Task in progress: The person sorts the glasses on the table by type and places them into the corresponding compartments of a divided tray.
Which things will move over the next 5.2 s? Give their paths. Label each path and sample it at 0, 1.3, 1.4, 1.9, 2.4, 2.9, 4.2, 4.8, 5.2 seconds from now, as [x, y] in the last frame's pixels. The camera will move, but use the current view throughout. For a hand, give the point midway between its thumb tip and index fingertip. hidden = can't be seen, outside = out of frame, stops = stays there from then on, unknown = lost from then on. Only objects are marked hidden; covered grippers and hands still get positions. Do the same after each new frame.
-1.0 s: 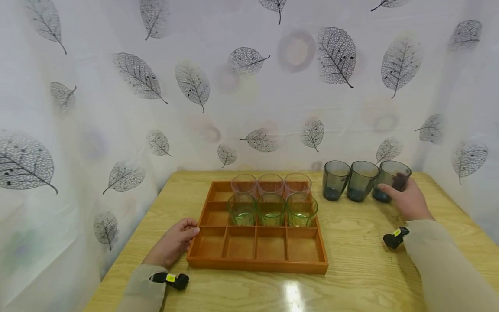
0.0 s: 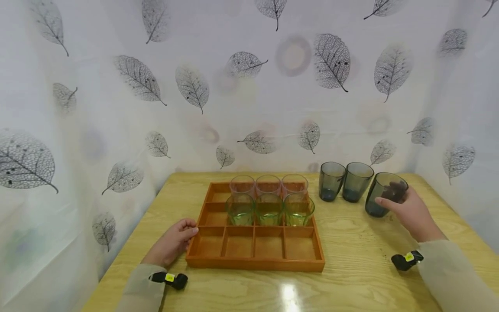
dark gray glass: [385, 194] [345, 205] [341, 206] [309, 213] [278, 218] [252, 219] [240, 234] stops
right hand: [383, 191] [344, 199] [340, 200] [307, 208] [274, 217] [249, 216] [237, 231] stops

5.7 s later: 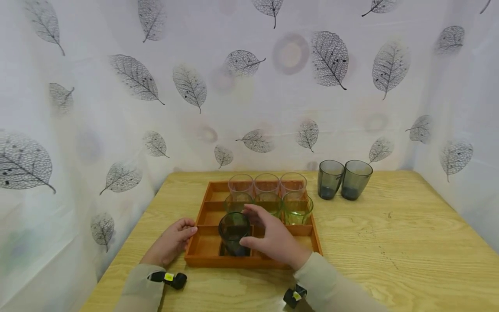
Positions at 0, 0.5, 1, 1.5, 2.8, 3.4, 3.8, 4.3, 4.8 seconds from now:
dark gray glass: [356, 180] [356, 180] [356, 180] [356, 180] [356, 181] [355, 180] [355, 180] [357, 184] [361, 189]
right hand: [242, 221] [263, 206] [299, 185] [340, 166] [363, 166] [360, 169] [360, 171] [363, 174] [365, 180]

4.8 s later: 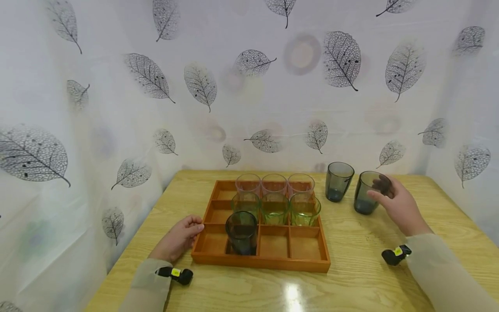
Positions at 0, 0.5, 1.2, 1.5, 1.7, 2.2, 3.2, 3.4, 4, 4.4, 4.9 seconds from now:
dark gray glass: [371, 192] [362, 197] [329, 210] [316, 213] [306, 216] [288, 224] [277, 234] stops
right hand: [375, 183] [365, 188] [332, 199] [319, 204] [309, 207] [289, 216] [278, 227] [277, 227] [283, 221] [301, 207] [331, 186]

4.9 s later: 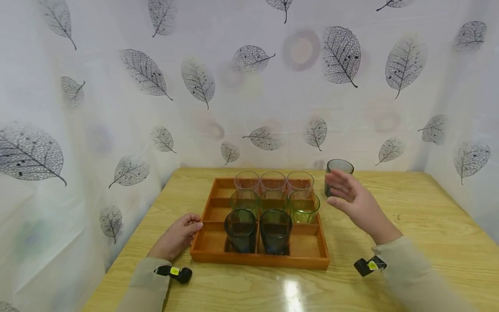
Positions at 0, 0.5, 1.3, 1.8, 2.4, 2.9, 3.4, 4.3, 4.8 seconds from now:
dark gray glass: [338, 176] [338, 176] [338, 180] [338, 180] [339, 188] [343, 198] [343, 206] [331, 221] [315, 234]
right hand: [330, 183] [359, 165] [344, 167] [339, 167] [340, 176] [343, 184] [342, 193] [328, 208] [311, 224]

